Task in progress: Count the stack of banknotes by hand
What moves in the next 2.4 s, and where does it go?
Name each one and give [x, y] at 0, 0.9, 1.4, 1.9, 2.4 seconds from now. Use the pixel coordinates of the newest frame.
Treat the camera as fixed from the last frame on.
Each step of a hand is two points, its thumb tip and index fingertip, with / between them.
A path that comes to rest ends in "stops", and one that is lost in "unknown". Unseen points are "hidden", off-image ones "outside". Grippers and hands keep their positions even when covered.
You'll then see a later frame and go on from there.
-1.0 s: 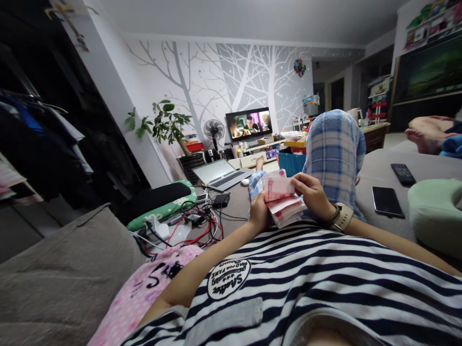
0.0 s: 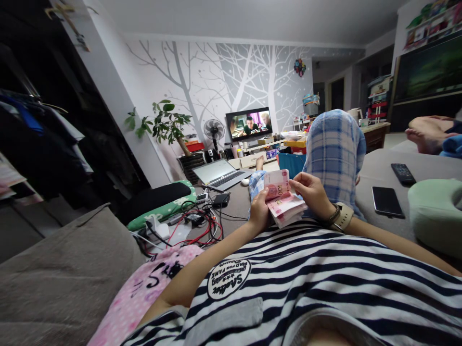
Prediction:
left hand: [268, 187]/[273, 193] [274, 185]/[279, 191] [277, 186]/[280, 192] [276, 187]/[282, 192] [262, 180]/[280, 184]

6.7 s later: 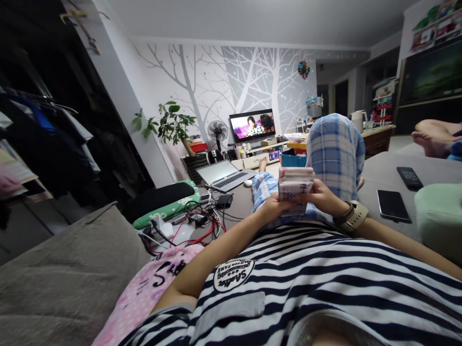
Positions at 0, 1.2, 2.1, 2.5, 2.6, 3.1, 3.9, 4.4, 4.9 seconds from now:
stack of banknotes: [296, 187] [305, 188] [309, 187] [312, 184] [317, 178] [315, 174] [315, 174] [309, 185] [301, 184]
right hand: [293, 199]/[287, 191] [306, 174]/[292, 172] [305, 182]/[293, 167] [308, 177]/[298, 165] [314, 170]/[308, 158] [308, 168]/[301, 158] [308, 168]/[301, 154] [302, 184]/[291, 173] [294, 191]/[291, 182]

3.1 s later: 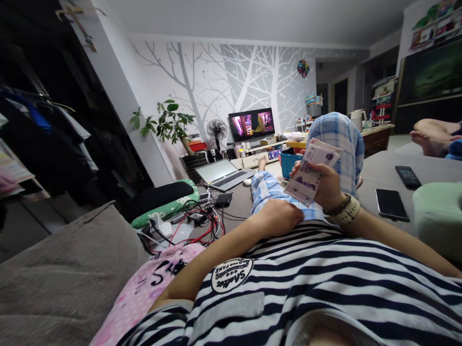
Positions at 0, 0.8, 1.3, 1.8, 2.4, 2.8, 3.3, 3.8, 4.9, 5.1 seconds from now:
stack of banknotes: [313, 172] [313, 172] [307, 183] [299, 182] [301, 183] [299, 186] [299, 188] [297, 183] [292, 186] [291, 184]
left hand: [304, 216]/[303, 219] [296, 209]/[297, 206] [286, 190]/[282, 179] [291, 195]/[290, 187] [298, 186]/[300, 182] [298, 187]/[302, 186] [295, 187]/[301, 192] [298, 189]/[301, 193] [288, 187]/[296, 185] [288, 187]/[295, 183]
right hand: [307, 166]/[300, 156] [307, 166]/[299, 152] [301, 182]/[289, 171] [292, 189]/[289, 180] [299, 183]/[296, 178] [299, 180]/[296, 181] [298, 180]/[294, 182] [300, 172]/[293, 177] [295, 177]/[288, 177] [295, 176]/[288, 176]

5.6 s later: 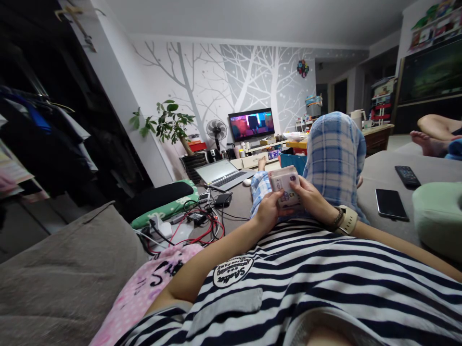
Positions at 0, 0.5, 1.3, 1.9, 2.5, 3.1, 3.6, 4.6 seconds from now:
left hand: [282, 190]/[289, 187] [279, 191]/[284, 185] [272, 190]/[283, 185] [276, 187]/[284, 181] [277, 185]/[285, 179] [280, 185]/[288, 180] [281, 186]/[288, 182] [282, 188]/[288, 182]
right hand: [288, 182]/[285, 182] [289, 182]/[297, 189] [290, 187]/[292, 192] [293, 182]/[296, 194] [293, 180]/[297, 183] [292, 177]/[283, 187] [294, 175]/[279, 183] [294, 173]/[285, 186]

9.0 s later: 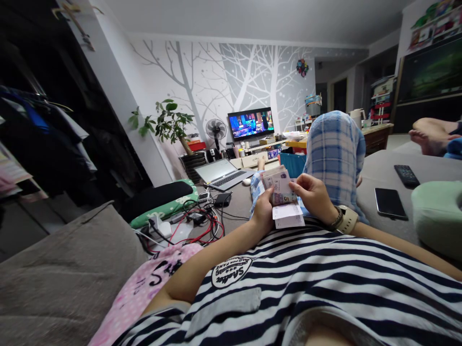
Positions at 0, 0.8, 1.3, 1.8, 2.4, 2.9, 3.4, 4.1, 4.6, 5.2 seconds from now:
right hand: [289, 183]/[297, 192] [290, 186]/[291, 194] [290, 186]/[292, 195] [293, 184]/[296, 200] [289, 182]/[297, 191] [291, 186]/[294, 195] [291, 186]/[292, 194] [289, 181]/[297, 190] [290, 183]/[297, 193] [289, 187]/[288, 187]

